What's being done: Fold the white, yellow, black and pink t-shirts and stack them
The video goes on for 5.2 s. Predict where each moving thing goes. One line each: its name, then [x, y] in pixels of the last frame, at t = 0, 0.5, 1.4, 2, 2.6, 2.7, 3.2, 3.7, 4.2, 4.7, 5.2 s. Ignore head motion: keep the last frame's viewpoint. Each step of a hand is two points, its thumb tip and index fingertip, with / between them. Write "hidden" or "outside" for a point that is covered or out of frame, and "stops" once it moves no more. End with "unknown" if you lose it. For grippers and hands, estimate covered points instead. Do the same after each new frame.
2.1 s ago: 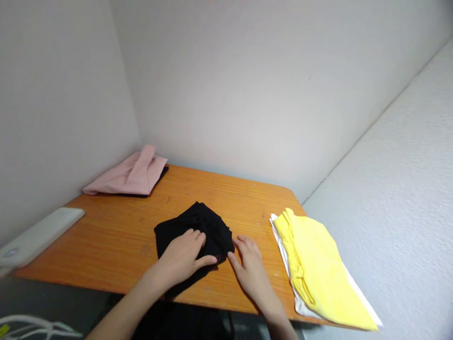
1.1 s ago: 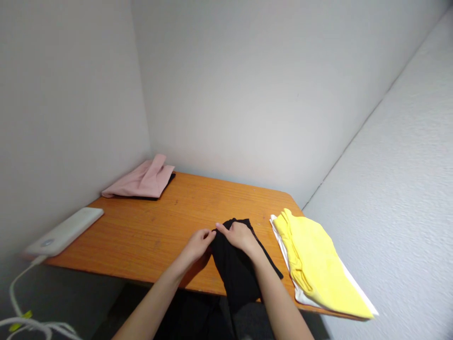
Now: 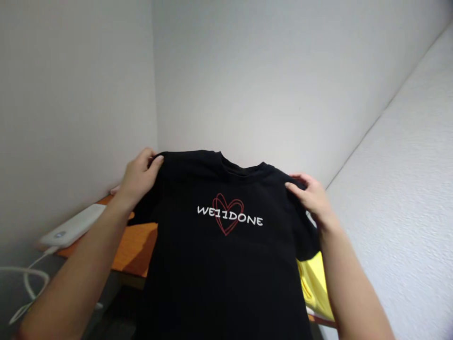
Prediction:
black t-shirt with heart print: [224, 260] [209, 229] [206, 235] [215, 243] [198, 236] [195, 238] [195, 233] [188, 239] [192, 240] [198, 233] [199, 239]
left hand: [162, 162]/[162, 164] [169, 200]/[170, 197] [257, 276]/[255, 259] [261, 281]/[259, 282] [180, 257]/[176, 271] [171, 260]/[169, 273] [164, 263]/[164, 274] [159, 260]/[155, 277] [166, 203]/[156, 215] [175, 195]/[175, 197] [206, 223]/[204, 211]
right hand: [287, 187]/[287, 182] [228, 254]/[231, 233] [256, 204]/[256, 203] [254, 202]/[260, 205] [201, 190]/[203, 192] [194, 194]/[195, 195] [197, 196]/[199, 196] [169, 188]/[170, 191] [177, 221]/[194, 206] [165, 231]/[185, 214] [148, 305]/[164, 249]

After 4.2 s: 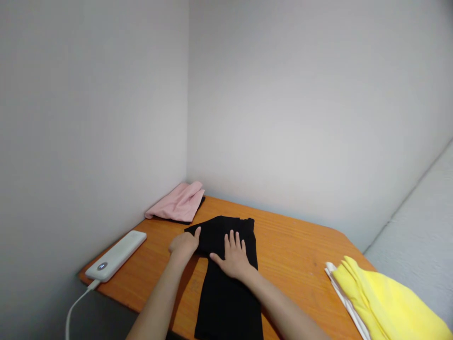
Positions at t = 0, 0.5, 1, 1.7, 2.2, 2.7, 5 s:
black t-shirt with heart print: [229, 280] [238, 272] [244, 282] [254, 332] outside [252, 324] hidden
left hand: [199, 230]/[189, 244] [209, 223]/[207, 224] [244, 259]/[239, 242] outside/[242, 323] outside [226, 293]/[215, 296] [191, 221]/[187, 218]
right hand: [212, 254]/[227, 235] [202, 269]/[220, 245] outside/[204, 296] outside outside [270, 297]/[277, 299] unknown

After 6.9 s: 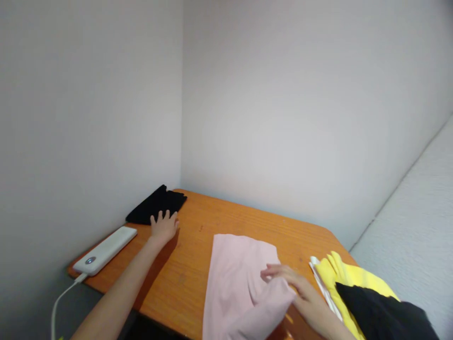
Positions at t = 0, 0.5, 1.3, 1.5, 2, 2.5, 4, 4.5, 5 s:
pink t-shirt: [241, 288] [255, 310] [234, 327] outside outside outside hidden hidden [239, 269]
left hand: [181, 221]/[181, 215] [227, 259]/[225, 249] [199, 278]/[194, 269] [197, 293]/[197, 259] [235, 318]/[243, 323] outside unknown
right hand: [283, 283]/[272, 278] [285, 279]/[286, 282] [282, 316]/[280, 318] [302, 315]/[300, 314] [278, 339]/outside outside unknown

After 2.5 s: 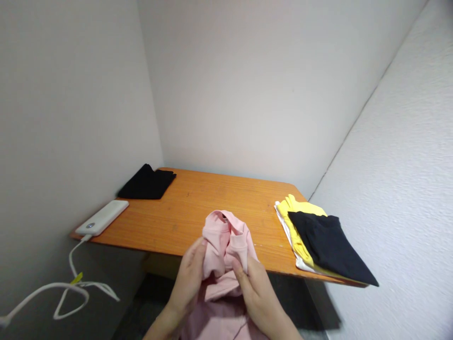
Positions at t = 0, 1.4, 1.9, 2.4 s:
pink t-shirt: [224, 274] hidden hidden [221, 219]

